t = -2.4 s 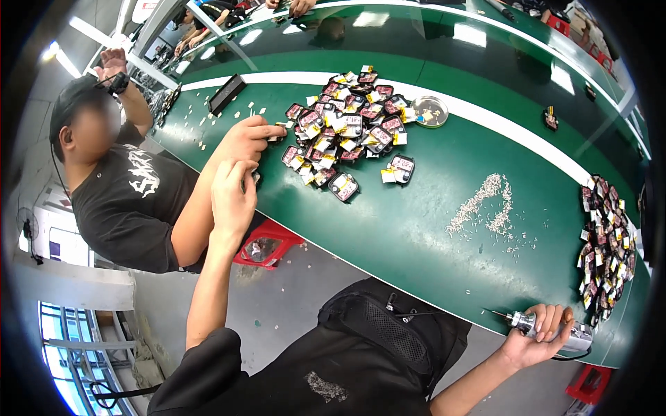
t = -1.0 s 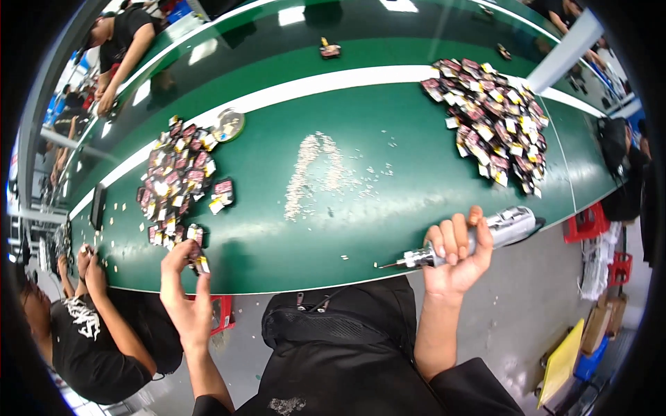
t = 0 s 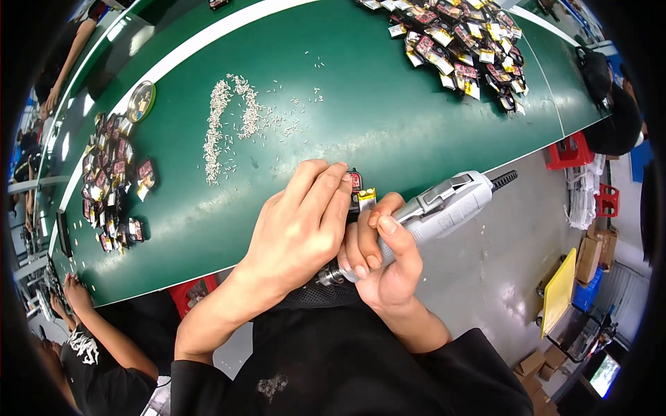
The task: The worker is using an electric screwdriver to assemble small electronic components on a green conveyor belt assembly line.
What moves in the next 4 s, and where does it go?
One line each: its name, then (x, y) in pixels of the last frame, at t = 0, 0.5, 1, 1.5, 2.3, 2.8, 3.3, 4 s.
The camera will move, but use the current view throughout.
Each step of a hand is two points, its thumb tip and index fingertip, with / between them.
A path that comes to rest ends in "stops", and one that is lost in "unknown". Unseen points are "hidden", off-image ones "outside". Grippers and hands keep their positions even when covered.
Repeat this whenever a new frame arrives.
silver electric screwdriver: (411, 226) (465, 221) (464, 153) (434, 138) (451, 159) (450, 162) (452, 159) (456, 165)
pile of black battery modules: (108, 182) (108, 182) (108, 182) (108, 182) (108, 182) (126, 172) (135, 187) (123, 193)
left hand: (332, 202)/(340, 175) (331, 222)/(343, 188) (324, 227)/(342, 192) (329, 224)/(343, 188) (124, 195)/(109, 175) (121, 131)/(102, 115) (96, 182)/(90, 177) (86, 216)/(78, 204)
right hand: (385, 217)/(380, 217) (480, 216)/(455, 220) (530, 119)/(474, 128) (442, 119)/(421, 137) (470, 135)/(451, 144) (462, 138)/(446, 148) (463, 134)/(449, 145) (470, 134)/(455, 145)

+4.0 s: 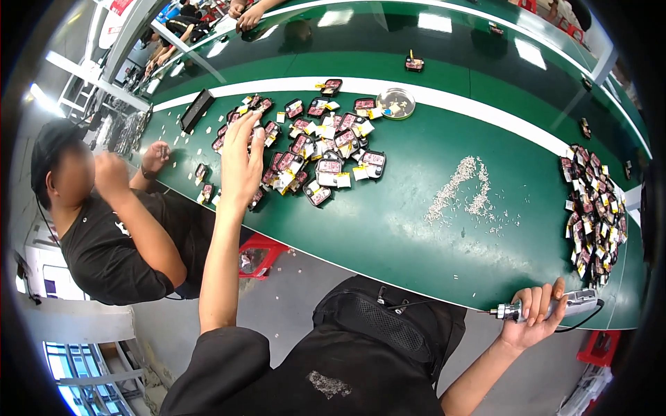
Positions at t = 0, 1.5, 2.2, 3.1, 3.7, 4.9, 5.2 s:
silver electric screwdriver: (549, 306) (532, 318) (530, 313) (543, 298) (545, 302) (514, 327) (544, 331)
black module with yellow-tipped battery: (414, 62) hidden hidden (353, 58) (355, 55) (478, 294) (472, 298)
tiny silver screw: hidden (452, 302) (455, 301) (469, 284) (474, 293) (487, 314) (490, 321)
left hand: (263, 131)/(261, 114) (449, 296)/(449, 300) (454, 298)/(453, 301) (353, 63)/(354, 56) (358, 66)/(359, 48) (476, 288)/(491, 280) (459, 293)/(485, 283)
right hand: (566, 292)/(556, 294) (579, 316)/(568, 308) (577, 307)/(564, 303) (561, 286)/(552, 287) (558, 290)/(551, 292) (508, 315)/(502, 313) (555, 331)/(546, 328)

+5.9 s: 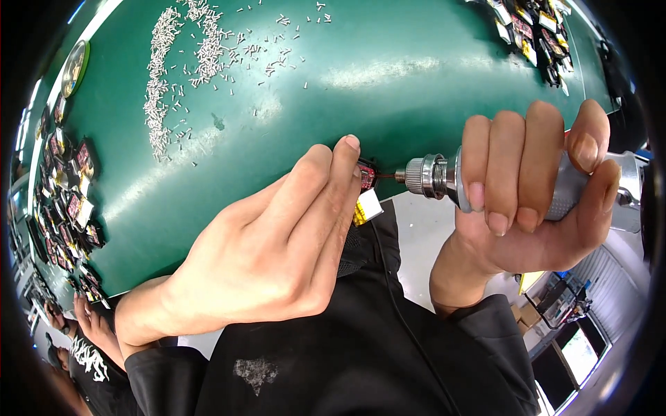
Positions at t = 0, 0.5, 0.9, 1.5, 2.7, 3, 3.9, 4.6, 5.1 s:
silver electric screwdriver: (531, 181) (557, 195) (586, 255) (498, 152) (497, 290) (501, 278) (526, 203) (502, 141) (506, 154)
tiny silver screw: hidden hidden hidden hidden (254, 274) (264, 276) (303, 221) (331, 185) (334, 210)
left hand: (295, 208)/(336, 167) (298, 211)/(329, 172) (305, 242)/(324, 197) (144, 122)/(134, 95) (236, 266)/(257, 259) (247, 276)/(269, 266) (293, 220)/(290, 223) unknown
right hand: (614, 162)/(574, 148) (627, 204)/(562, 164) (597, 336)/(602, 231) (535, 127)/(499, 129) unknown

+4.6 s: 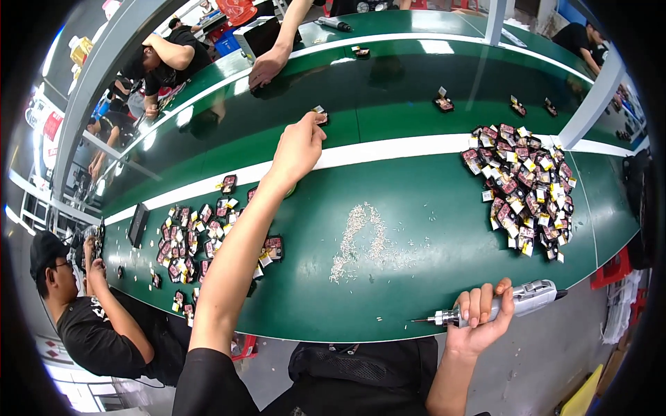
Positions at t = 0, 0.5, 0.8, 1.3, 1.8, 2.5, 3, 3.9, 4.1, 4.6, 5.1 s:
silver electric screwdriver: (496, 306) (496, 311) (500, 324) (491, 344) (477, 342) (527, 313) (508, 296) (497, 304) (491, 305) (496, 308) (485, 340)
black module with yellow-tipped battery: (321, 116) (321, 115) (385, 156) (450, 300) (456, 305) (448, 317) (452, 320) hidden hidden hidden hidden
tiny silver screw: (412, 320) (411, 329) (418, 342) (414, 365) (403, 356) (466, 311) (458, 300) hidden hidden hidden hidden
left hand: (320, 133)/(324, 121) (314, 123)/(313, 106) (364, 168)/(372, 140) (428, 298)/(452, 289) (433, 310)/(449, 297) (424, 326)/(439, 307) (423, 330)/(446, 306) (243, 253)/(233, 229) (313, 248)/(315, 233) (322, 261)/(322, 263) (387, 344)/(389, 340)
right hand: (516, 289)/(504, 293) (506, 296)/(497, 302) (510, 311)/(498, 315) (498, 335)/(487, 339) (468, 334)/(457, 336) (570, 305)/(547, 303) (541, 278)/(517, 286) (520, 290)/(505, 293) (511, 291)/(495, 295) (511, 294)/(498, 299) (532, 323)/(515, 324)

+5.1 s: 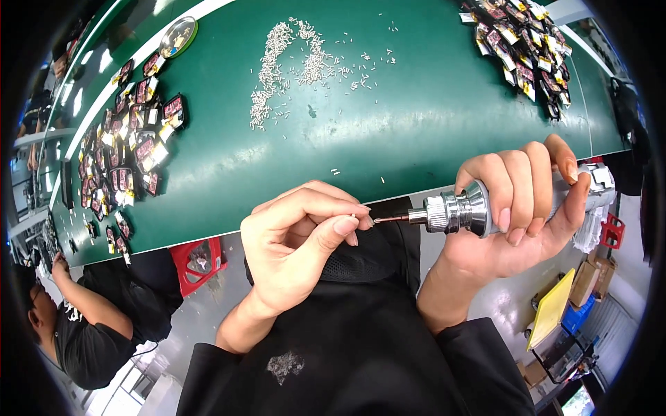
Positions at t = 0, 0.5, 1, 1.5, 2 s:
silver electric screwdriver: (520, 201) (511, 207) (519, 152) (508, 144) (517, 167)
tiny silver screw: (371, 220) (364, 222) (398, 164) (395, 164) (409, 197)
left hand: (353, 218)/(355, 211) (359, 218)/(363, 223) (246, 35)/(255, 20) outside outside
right hand: (589, 178)/(570, 174) (584, 188)/(560, 185) (542, 134)/(530, 133) (521, 128)/(508, 130) (526, 143)/(514, 148)

